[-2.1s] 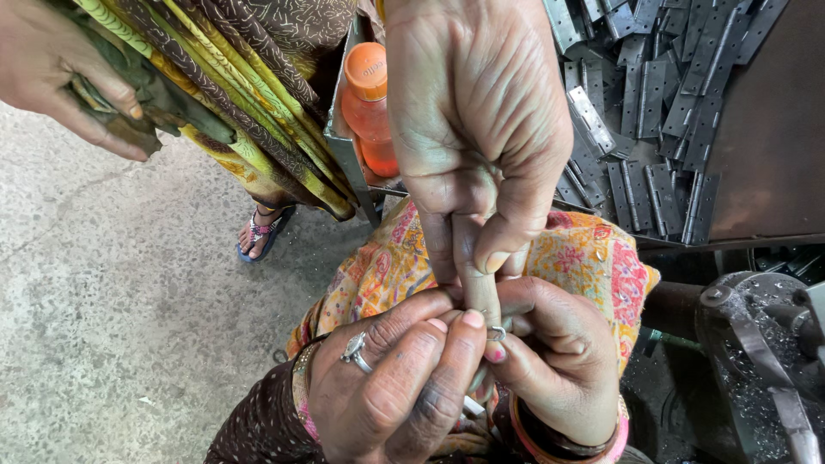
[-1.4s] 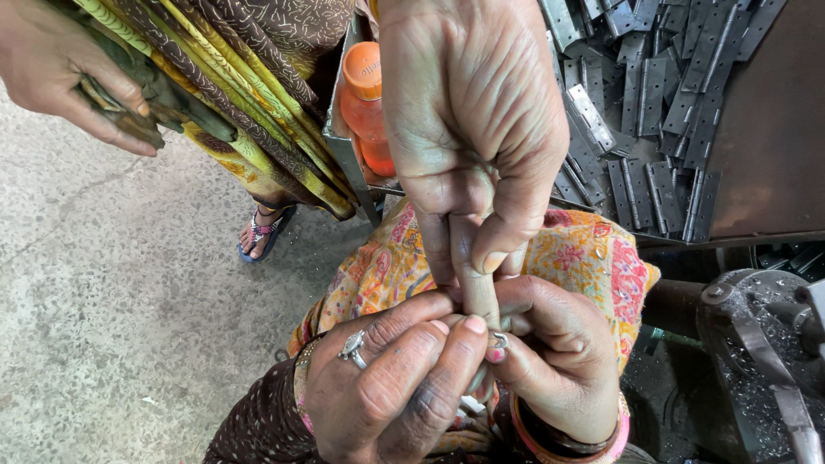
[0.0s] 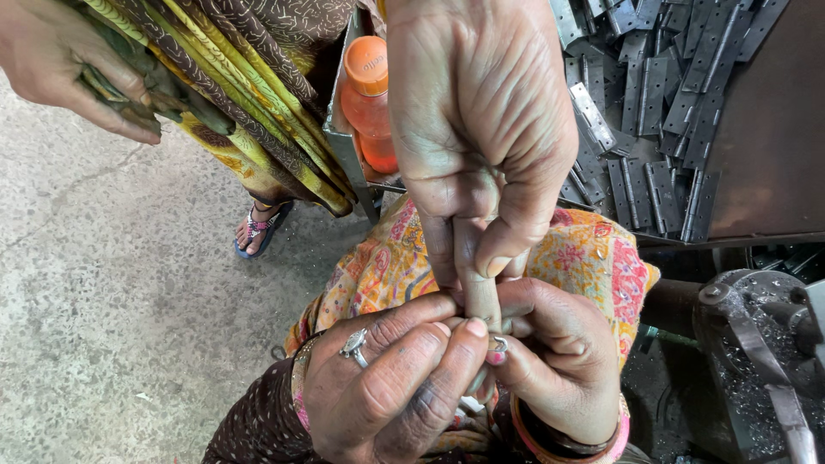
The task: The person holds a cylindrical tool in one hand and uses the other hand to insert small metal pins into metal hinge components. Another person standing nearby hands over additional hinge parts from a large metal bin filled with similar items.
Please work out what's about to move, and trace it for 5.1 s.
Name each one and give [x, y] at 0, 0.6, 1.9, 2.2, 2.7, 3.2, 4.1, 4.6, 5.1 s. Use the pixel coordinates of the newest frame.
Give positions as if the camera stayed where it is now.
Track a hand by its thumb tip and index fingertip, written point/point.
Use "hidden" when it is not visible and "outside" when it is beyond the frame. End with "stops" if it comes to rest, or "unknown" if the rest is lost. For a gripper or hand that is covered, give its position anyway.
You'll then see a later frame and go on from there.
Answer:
left hand: [472, 336]/[466, 333] [460, 358]/[458, 332] [469, 321]/[490, 289] [465, 330]/[489, 297] [448, 340]/[483, 316] [452, 348]/[482, 314] [463, 360]/[459, 334] [460, 359]/[450, 334] [458, 359]/[449, 339]
right hand: [491, 342]/[475, 314] [495, 342]/[477, 314] [489, 330]/[501, 316] [494, 335]/[508, 320] [474, 355]/[486, 322] [469, 359]/[480, 335] [485, 357]/[496, 339] [496, 380]/[462, 333] [476, 390]/[442, 351]

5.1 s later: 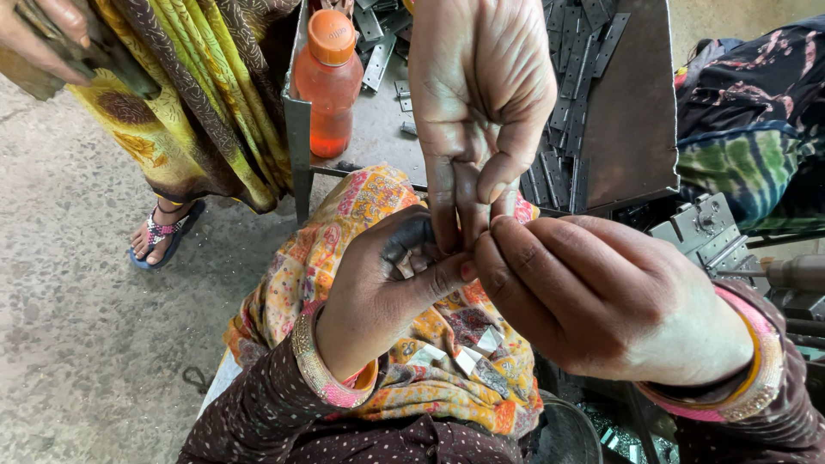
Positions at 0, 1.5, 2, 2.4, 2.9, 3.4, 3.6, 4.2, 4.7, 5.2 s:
small metal safety pin: hidden hidden hidden hidden hidden hidden hidden hidden [420, 283] [483, 258]
left hand: [472, 266]/[456, 258] [478, 272]/[464, 247] [476, 273]/[465, 246] [474, 275]/[462, 250] [478, 279]/[465, 254] [463, 281]/[446, 264] [452, 281]/[443, 258] [467, 292]/[454, 259] [394, 284]/[358, 252] [462, 274]/[472, 245]
right hand: [508, 265]/[486, 229] [496, 244]/[499, 232] [494, 243]/[498, 231] [492, 244]/[496, 233] [497, 244]/[498, 231] [495, 243]/[478, 232] [467, 267]/[461, 240] [464, 283]/[453, 261] [465, 283]/[455, 255] [469, 287]/[464, 262]

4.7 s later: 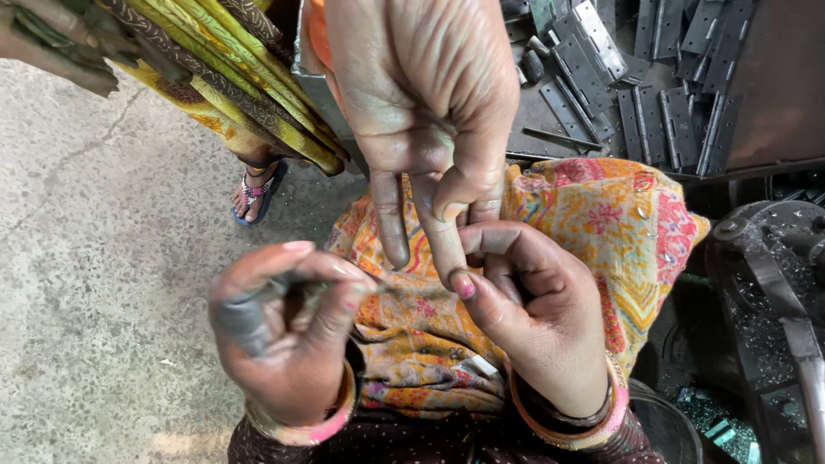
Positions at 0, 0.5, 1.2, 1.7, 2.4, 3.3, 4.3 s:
small metal safety pin: [384, 289] [453, 266] [461, 271] [458, 266] [447, 268] [456, 275] [448, 267]
left hand: [354, 289]/[307, 257] [431, 283]/[433, 252] [445, 283]/[440, 261] [443, 282]/[436, 256] [435, 278]/[430, 255] [437, 290]/[438, 262] [424, 279]/[422, 259]
right hand: [458, 281]/[454, 247] [465, 286]/[465, 254] [466, 285]/[469, 255] [464, 286]/[467, 255] [463, 288]/[469, 258] [465, 289]/[468, 259] [470, 277]/[472, 253]

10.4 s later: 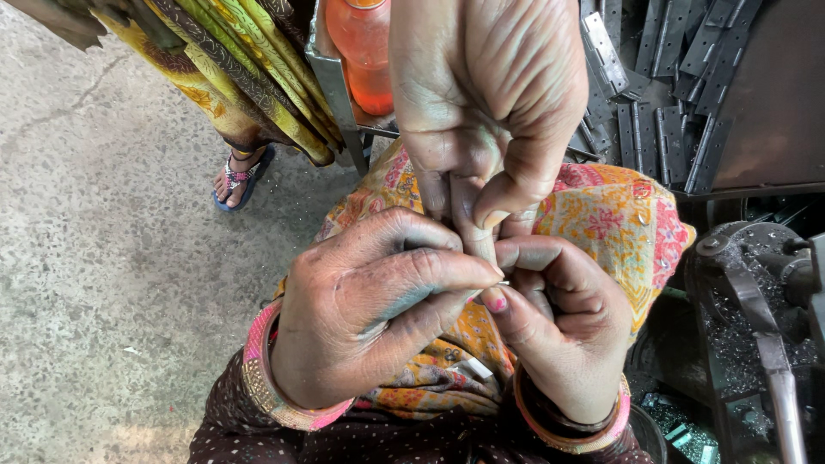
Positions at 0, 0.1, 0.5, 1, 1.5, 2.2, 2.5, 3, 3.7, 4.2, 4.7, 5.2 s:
small metal safety pin: [500, 285] [499, 281] [496, 271] [500, 273] [496, 283] [490, 280] [483, 273] [487, 274] stops
left hand: [472, 293]/[486, 271] [468, 289]/[480, 266] [469, 281]/[471, 261] [472, 286]/[480, 264] [467, 290]/[476, 267] [460, 289]/[469, 265] [459, 280]/[462, 261] [460, 285]/[470, 261] [465, 286]/[469, 263] stops

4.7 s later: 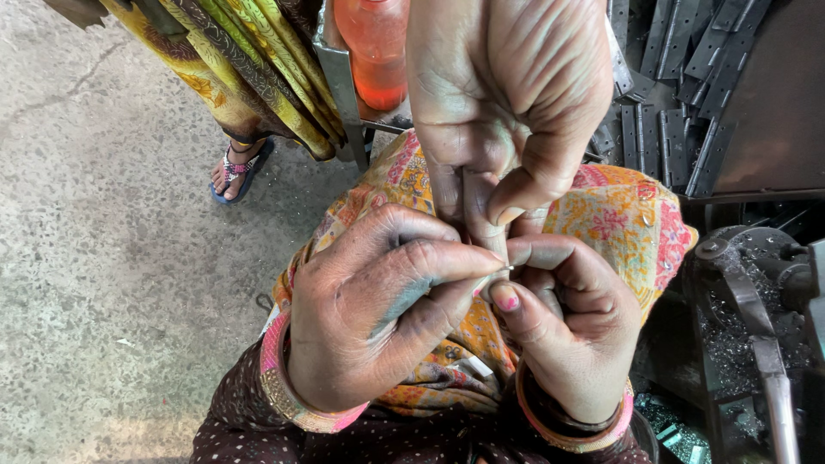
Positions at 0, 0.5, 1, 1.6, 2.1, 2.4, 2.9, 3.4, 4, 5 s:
left hand: [481, 278]/[485, 259] [483, 279]/[488, 260] [484, 282]/[488, 258] [481, 276]/[488, 252] [479, 280]/[486, 256] [482, 281]/[486, 257] [480, 283]/[487, 260] [477, 290]/[490, 266] [446, 273]/[465, 260] [467, 269]/[483, 251]
right hand: [502, 287]/[507, 256] [503, 283]/[507, 254] [505, 285]/[509, 257] [506, 282]/[509, 254] [505, 285]/[509, 257] [504, 286]/[508, 255] [505, 287]/[508, 265] [502, 290]/[506, 260] [498, 267]/[503, 239] [499, 239]/[508, 225]

